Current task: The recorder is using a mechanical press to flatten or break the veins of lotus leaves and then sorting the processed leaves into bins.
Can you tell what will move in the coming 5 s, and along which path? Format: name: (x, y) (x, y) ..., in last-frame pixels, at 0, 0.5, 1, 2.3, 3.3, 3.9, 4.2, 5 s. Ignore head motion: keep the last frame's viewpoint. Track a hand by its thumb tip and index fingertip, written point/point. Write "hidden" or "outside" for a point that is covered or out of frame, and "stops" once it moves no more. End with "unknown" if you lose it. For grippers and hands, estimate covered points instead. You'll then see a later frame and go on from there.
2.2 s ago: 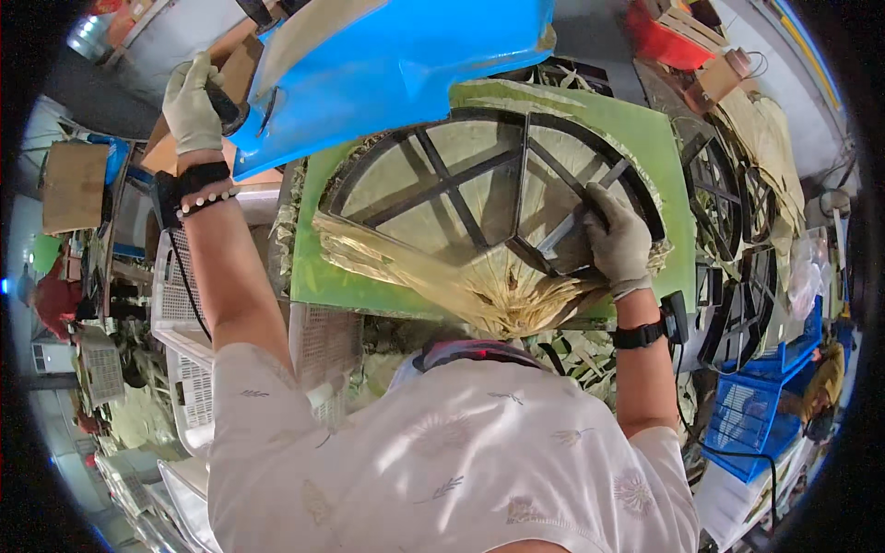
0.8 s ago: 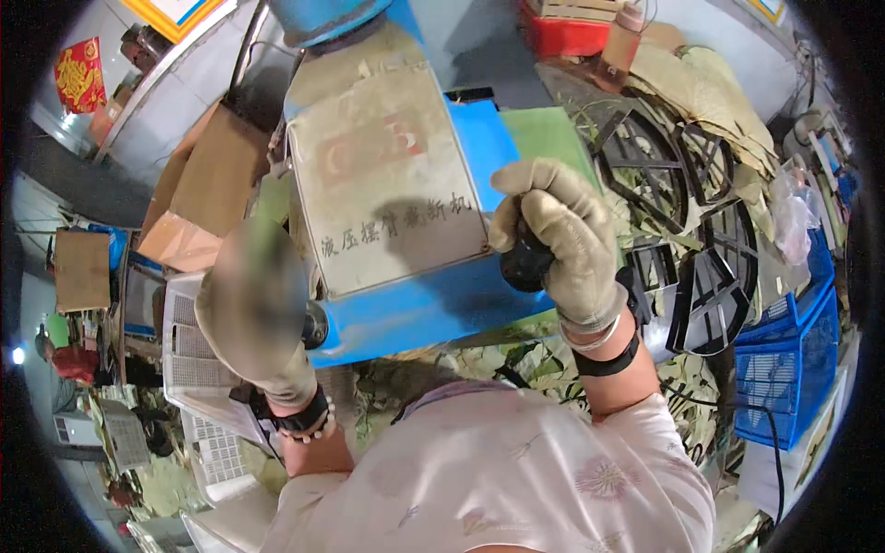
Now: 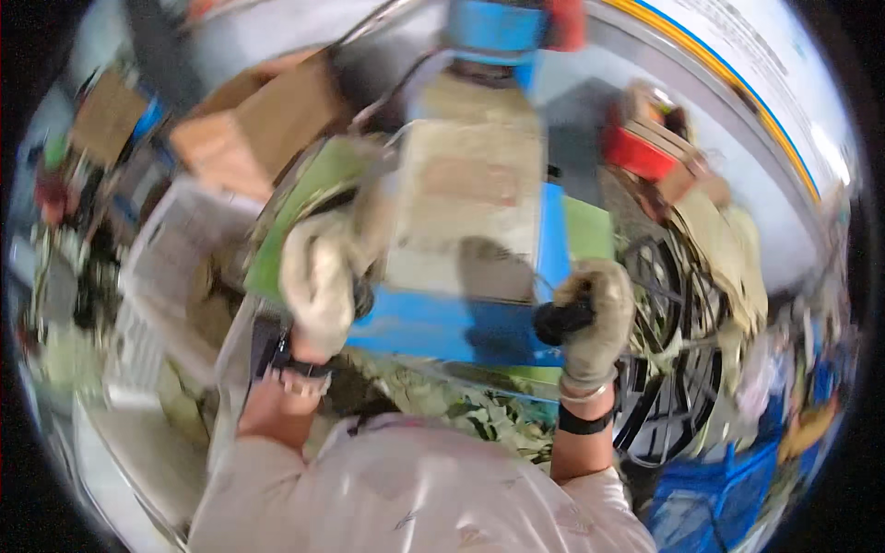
blue press swing head: (463, 221) (420, 187) (379, 200) (401, 101) stops
lotus leaf offcut bundle: (408, 331) (408, 331) (408, 331) (400, 330) (413, 308) (586, 212) (724, 387) hidden
left hand: (329, 242)/(340, 224) (258, 120)/(267, 126) (256, 112)/(267, 114) (272, 245)/(265, 236) (328, 255)/(324, 244) (446, 313)/(446, 281) (447, 323)/(447, 295) (430, 353)/(434, 320)
right hand: (609, 277)/(579, 271) (387, 227)/(367, 236) (306, 214)/(289, 222) (439, 342)/(437, 305) (465, 324)/(446, 295) (595, 297)/(593, 284) (701, 458)/(702, 441) (569, 274)/(584, 256)

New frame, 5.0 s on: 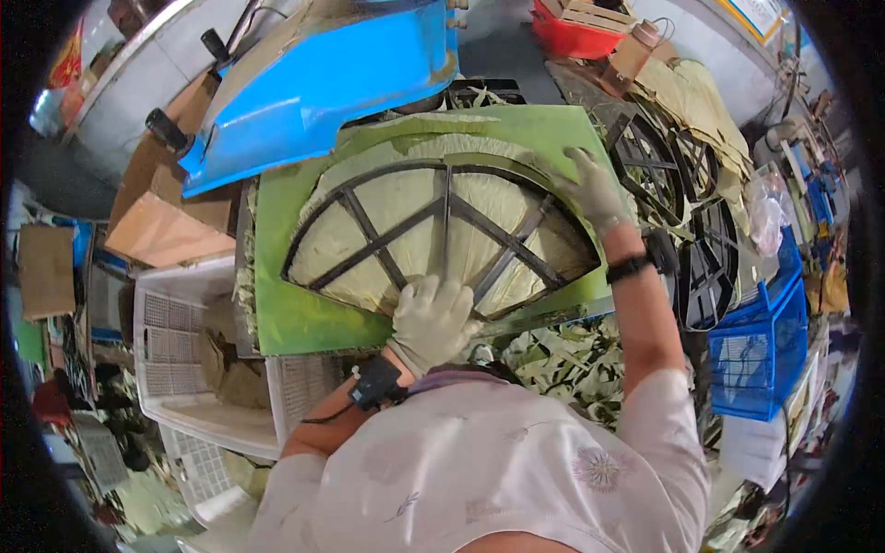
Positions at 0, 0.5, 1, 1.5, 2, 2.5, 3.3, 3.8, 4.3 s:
black fan-shaped cutting die: (513, 242) (513, 242) (514, 246) (515, 231) (727, 243) (744, 264) hidden hidden (743, 257)
black fan-shaped cutting die: (373, 242) (373, 242) (373, 242) (373, 242) (373, 242) (373, 242) (373, 242) (368, 247) (496, 176)
thin leaf scrap strip: (491, 149) (583, 197) hidden hidden hidden hidden hidden hidden hidden
left hand: (478, 325)/(466, 293) (472, 328)/(464, 294) (481, 323)/(469, 286) (511, 316)/(487, 280) (519, 308)/(500, 270) (515, 312)/(503, 271) (545, 310)/(520, 276) (432, 320)/(388, 273) (433, 333)/(384, 288)
right hand: (561, 181)/(568, 158) (655, 277)/(660, 280) (582, 277)/(590, 253) (521, 262)/(521, 248) (721, 257)/(725, 255) (742, 270)/(742, 273) (565, 152)/(560, 131) (416, 236)/(412, 223) (541, 203)/(540, 186)

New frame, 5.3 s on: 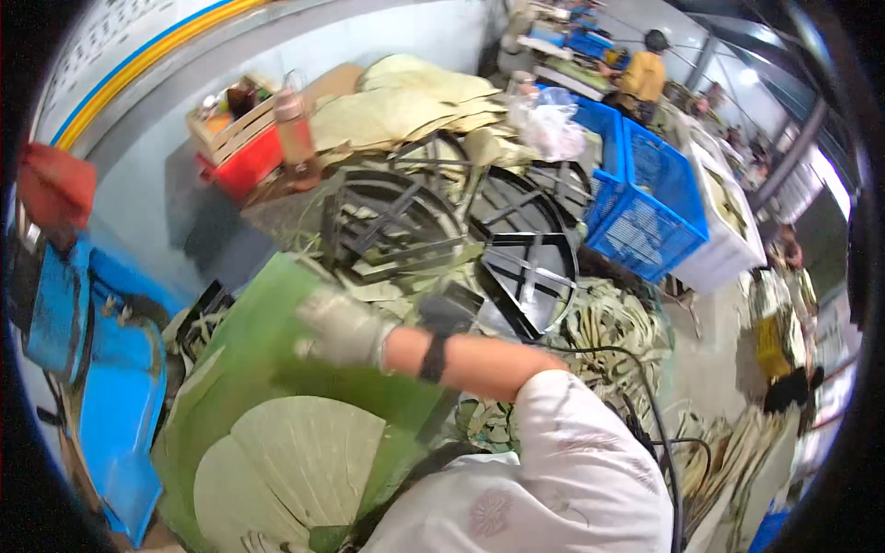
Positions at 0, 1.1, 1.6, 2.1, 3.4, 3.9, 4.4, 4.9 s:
large fan-cut leaf stack: (311, 456) (311, 475) (316, 472) (328, 475) (302, 482) (284, 502) (259, 511) (269, 508)
left hand: (296, 544)/(266, 540) (362, 529)/(336, 517) (343, 523)/(327, 510) (338, 528)/(329, 516) (312, 526)/(294, 508) (328, 540)/(314, 525) outside/(320, 543) (332, 552)/(336, 545)
right hand: (304, 345)/(307, 317) (326, 445)/(319, 420) (344, 449)/(336, 421) (354, 450)/(347, 417) (345, 477)/(325, 457) (319, 503)/(314, 501) (308, 528)/(309, 526) (337, 516)/(335, 515)

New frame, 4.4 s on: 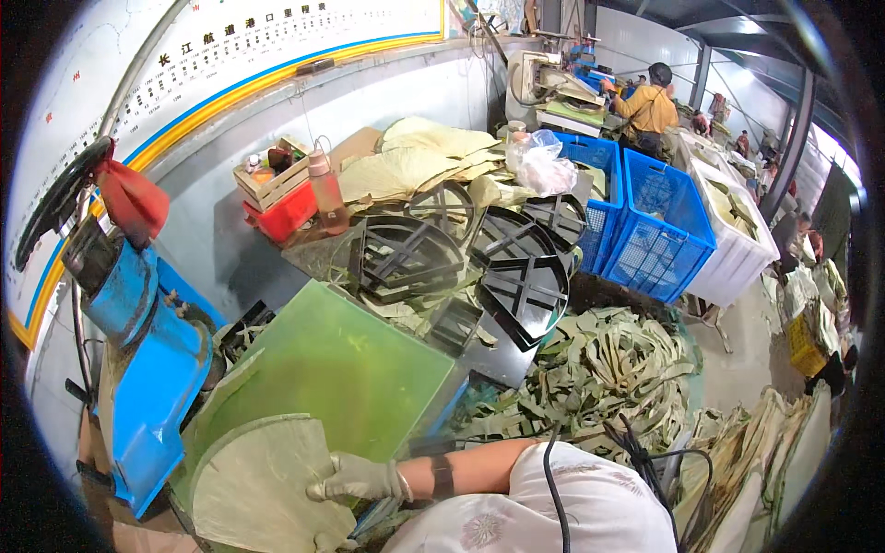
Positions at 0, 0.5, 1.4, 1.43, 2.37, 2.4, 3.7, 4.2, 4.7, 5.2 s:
large fan-cut leaf stack: (270, 484) (292, 476) hidden hidden hidden hidden hidden hidden hidden hidden
small fan-cut leaf stack: hidden hidden (236, 524) (237, 528) hidden hidden hidden hidden (210, 545) (227, 521)
right hand: (310, 492)/(312, 495) (338, 484)/(338, 487) outside outside outside outside outside outside outside (267, 549)/(235, 531)

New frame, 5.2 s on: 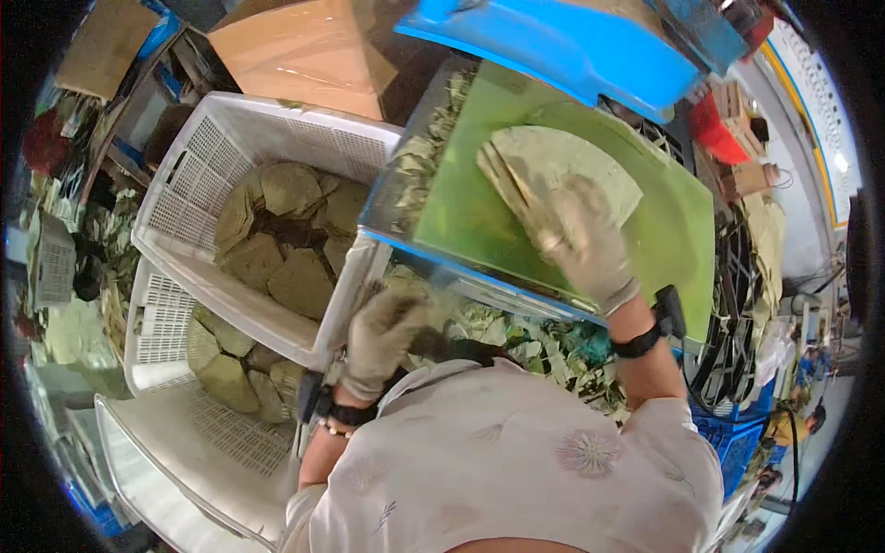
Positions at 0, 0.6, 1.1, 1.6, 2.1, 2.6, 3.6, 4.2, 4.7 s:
small fan-cut leaf stack: (560, 180) (497, 228) (439, 227) (222, 367) (288, 339) (281, 347) stops
left hand: (423, 313)/(422, 292) (495, 277)/(502, 283) (441, 309)/(440, 297) (249, 387)/(249, 386) (283, 369)/(281, 376) (268, 390)/(266, 391) outside outside outside
right hand: (545, 237)/(555, 194) (570, 222)/(572, 190) (527, 203)/(513, 168) (463, 173)/(471, 144) (508, 162)/(515, 140) (409, 136)/(409, 114) (313, 334)/(301, 320) (324, 366)/(314, 356) (328, 381)/(319, 369)

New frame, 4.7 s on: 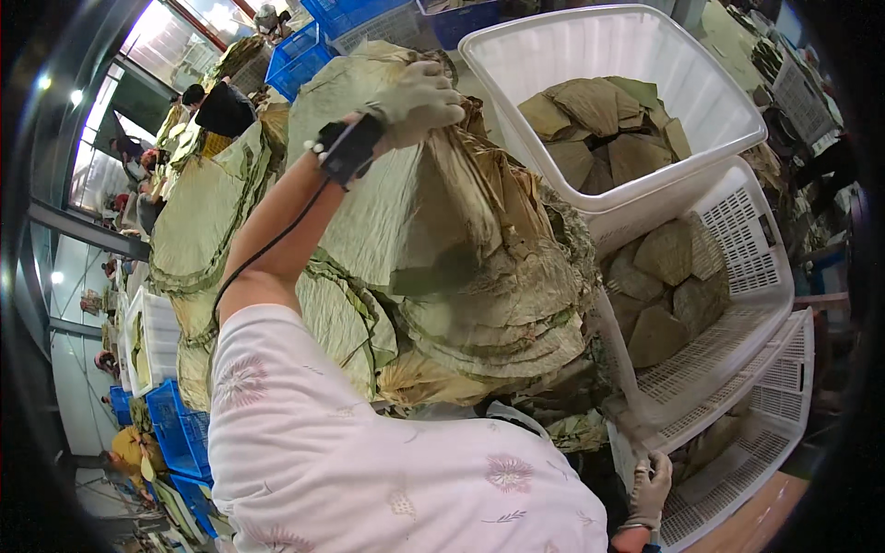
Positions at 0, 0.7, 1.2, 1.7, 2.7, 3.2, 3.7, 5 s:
stack of whole folded lotus leaves: (408, 207) (470, 95) hidden outside hidden outside outside outside
left hand: (436, 117)/(453, 116) outside unknown
right hand: (644, 464)/(652, 457) (630, 484)/(641, 475) (615, 536)/(637, 500) outside unknown

